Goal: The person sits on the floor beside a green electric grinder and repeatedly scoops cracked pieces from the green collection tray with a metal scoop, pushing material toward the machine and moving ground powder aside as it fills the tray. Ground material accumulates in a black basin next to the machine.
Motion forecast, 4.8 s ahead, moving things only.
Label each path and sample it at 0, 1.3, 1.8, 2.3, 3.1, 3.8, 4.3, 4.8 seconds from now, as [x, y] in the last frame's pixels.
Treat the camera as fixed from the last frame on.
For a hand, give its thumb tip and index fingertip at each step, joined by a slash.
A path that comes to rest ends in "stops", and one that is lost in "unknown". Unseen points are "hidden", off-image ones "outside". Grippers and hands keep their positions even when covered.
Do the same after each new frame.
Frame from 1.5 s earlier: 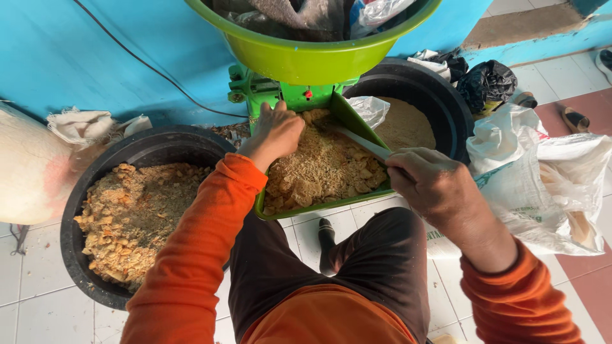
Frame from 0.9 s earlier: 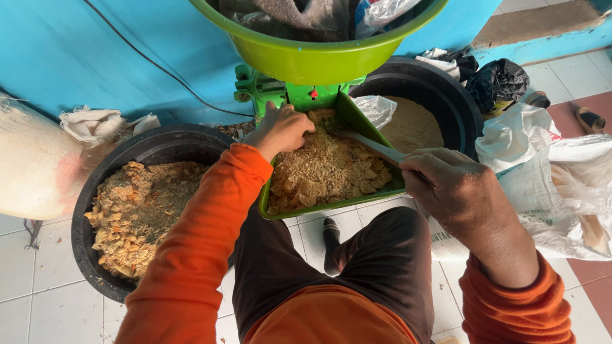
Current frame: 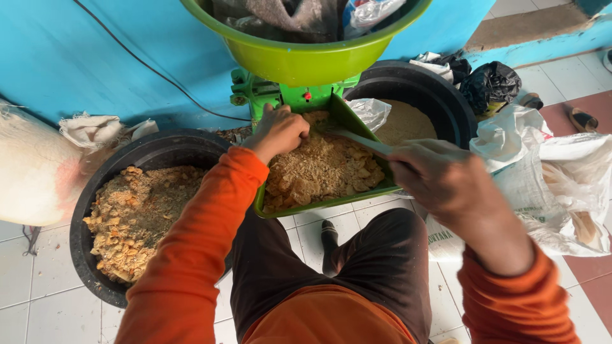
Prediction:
long flat spatula: [363, 141] [363, 139] [363, 145] [350, 144] [336, 140] [330, 147] [328, 146] [360, 150]
left hand: [298, 139]/[304, 140] [279, 149]/[280, 151] [290, 139]/[292, 142] [306, 158]/[298, 162] [300, 165]/[296, 159] [301, 165]/[297, 166] [301, 165]/[299, 157] [304, 167]/[298, 157]
right hand: [398, 170]/[398, 160] [396, 167]/[395, 158] [395, 172]/[393, 164] [371, 175]/[369, 163] [355, 175]/[354, 161] [355, 181]/[356, 168] [350, 180]/[349, 168] [388, 185]/[387, 173]

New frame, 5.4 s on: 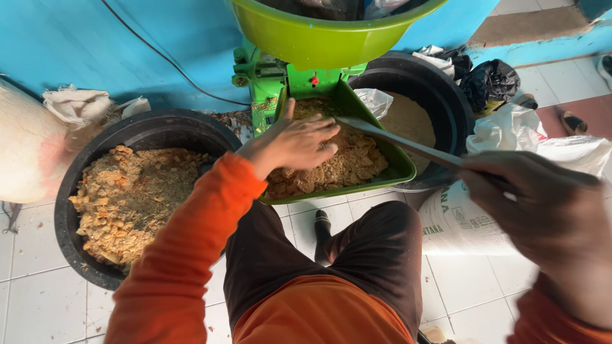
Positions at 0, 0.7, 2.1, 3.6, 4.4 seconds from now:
long flat spatula: [406, 144] [386, 140] [377, 130] [362, 134] [346, 140]
left hand: [333, 148]/[334, 125] [323, 146]/[315, 138] [294, 109]/[293, 117] [284, 125]/[294, 125] [294, 139]/[295, 132]
right hand: [471, 183]/[474, 166] [424, 167]/[425, 153] [410, 159]/[410, 150] [376, 164]/[377, 154] [368, 176]/[369, 164]

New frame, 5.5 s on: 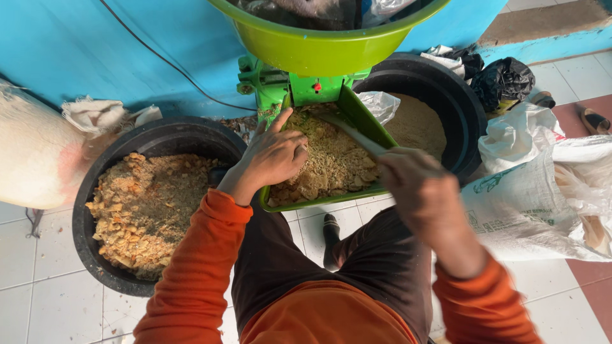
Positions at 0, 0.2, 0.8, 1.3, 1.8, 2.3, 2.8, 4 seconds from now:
long flat spatula: [359, 137] [377, 145] [364, 132] [355, 136] [359, 136] [352, 132] [338, 142] [372, 142]
left hand: [302, 149]/[300, 142] [303, 150]/[302, 142] [302, 150]/[303, 140] [303, 151]/[304, 140] [303, 151]/[304, 142] [303, 152]/[303, 142] [300, 150]/[301, 142] [312, 161]/[310, 146]
right hand: [385, 169]/[385, 160] [411, 176]/[411, 167] [391, 160]/[392, 149] [381, 166]/[382, 157] [385, 169]/[386, 162] [368, 167]/[370, 158] [359, 178]/[360, 169] [406, 174]/[404, 165]

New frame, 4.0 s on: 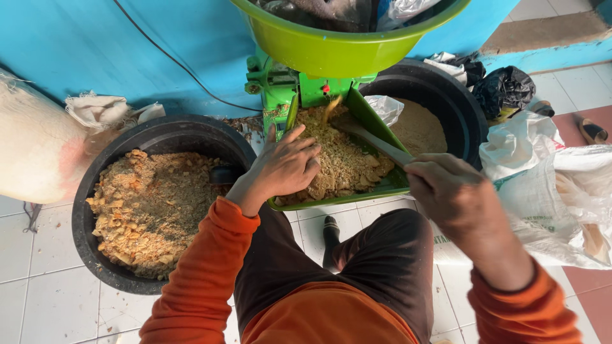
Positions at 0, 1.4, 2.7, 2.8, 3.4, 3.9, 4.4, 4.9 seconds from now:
long flat spatula: [379, 144] [361, 136] [355, 133] [352, 131] [351, 144] [366, 148] [349, 130] [345, 127]
right hand: [412, 177]/[411, 168] [382, 166]/[381, 158] [364, 164]/[366, 155] [361, 163]/[362, 154] [380, 183]/[381, 171] [390, 188]/[392, 176] [359, 161]/[360, 152] [354, 162]/[351, 151]

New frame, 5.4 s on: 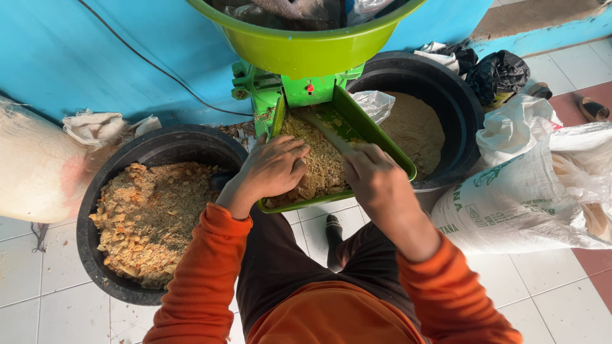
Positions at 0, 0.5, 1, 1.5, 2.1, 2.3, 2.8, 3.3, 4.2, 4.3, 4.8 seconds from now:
long flat spatula: [330, 135] [341, 127] [333, 133] [360, 139] [345, 130] [365, 138] [336, 131] [344, 131] [359, 140] [347, 134] [352, 144]
right hand: [346, 162]/[348, 153] [354, 158]/[352, 149] [351, 162]/[353, 153] [381, 167]/[383, 158] [357, 155]/[358, 147] [392, 171]/[394, 161] [350, 161]/[351, 150] [357, 157]/[358, 146] [388, 168]/[389, 159] [370, 161]/[371, 154] [387, 178]/[388, 167]

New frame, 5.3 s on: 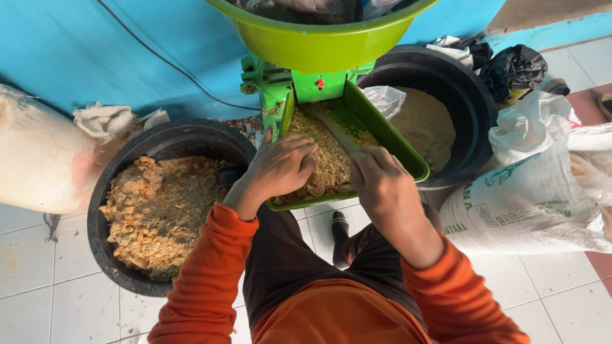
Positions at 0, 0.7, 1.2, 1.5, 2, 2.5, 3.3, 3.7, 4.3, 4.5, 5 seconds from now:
long flat spatula: [338, 133] [351, 123] [451, 171] [407, 151] [363, 131] [361, 126] [409, 156] [359, 128] [421, 146] [461, 185] [379, 139]
left hand: [309, 159]/[312, 149] [312, 160]/[312, 148] [313, 160]/[316, 148] [315, 160]/[318, 149] [317, 163]/[317, 150] [316, 162]/[317, 150] [316, 159]/[319, 148] [318, 162]/[318, 148] [333, 170]/[335, 151] [350, 179]/[349, 169] [335, 155]/[329, 152]
right hand: [355, 167]/[357, 157] [364, 149]/[365, 141] [524, 204]/[523, 183] [465, 188]/[467, 169] [389, 164]/[390, 156] [388, 153]/[391, 145] [468, 190]/[468, 173] [379, 157]/[382, 151] [488, 184]/[489, 169] [516, 217]/[518, 200] [411, 170]/[411, 161]

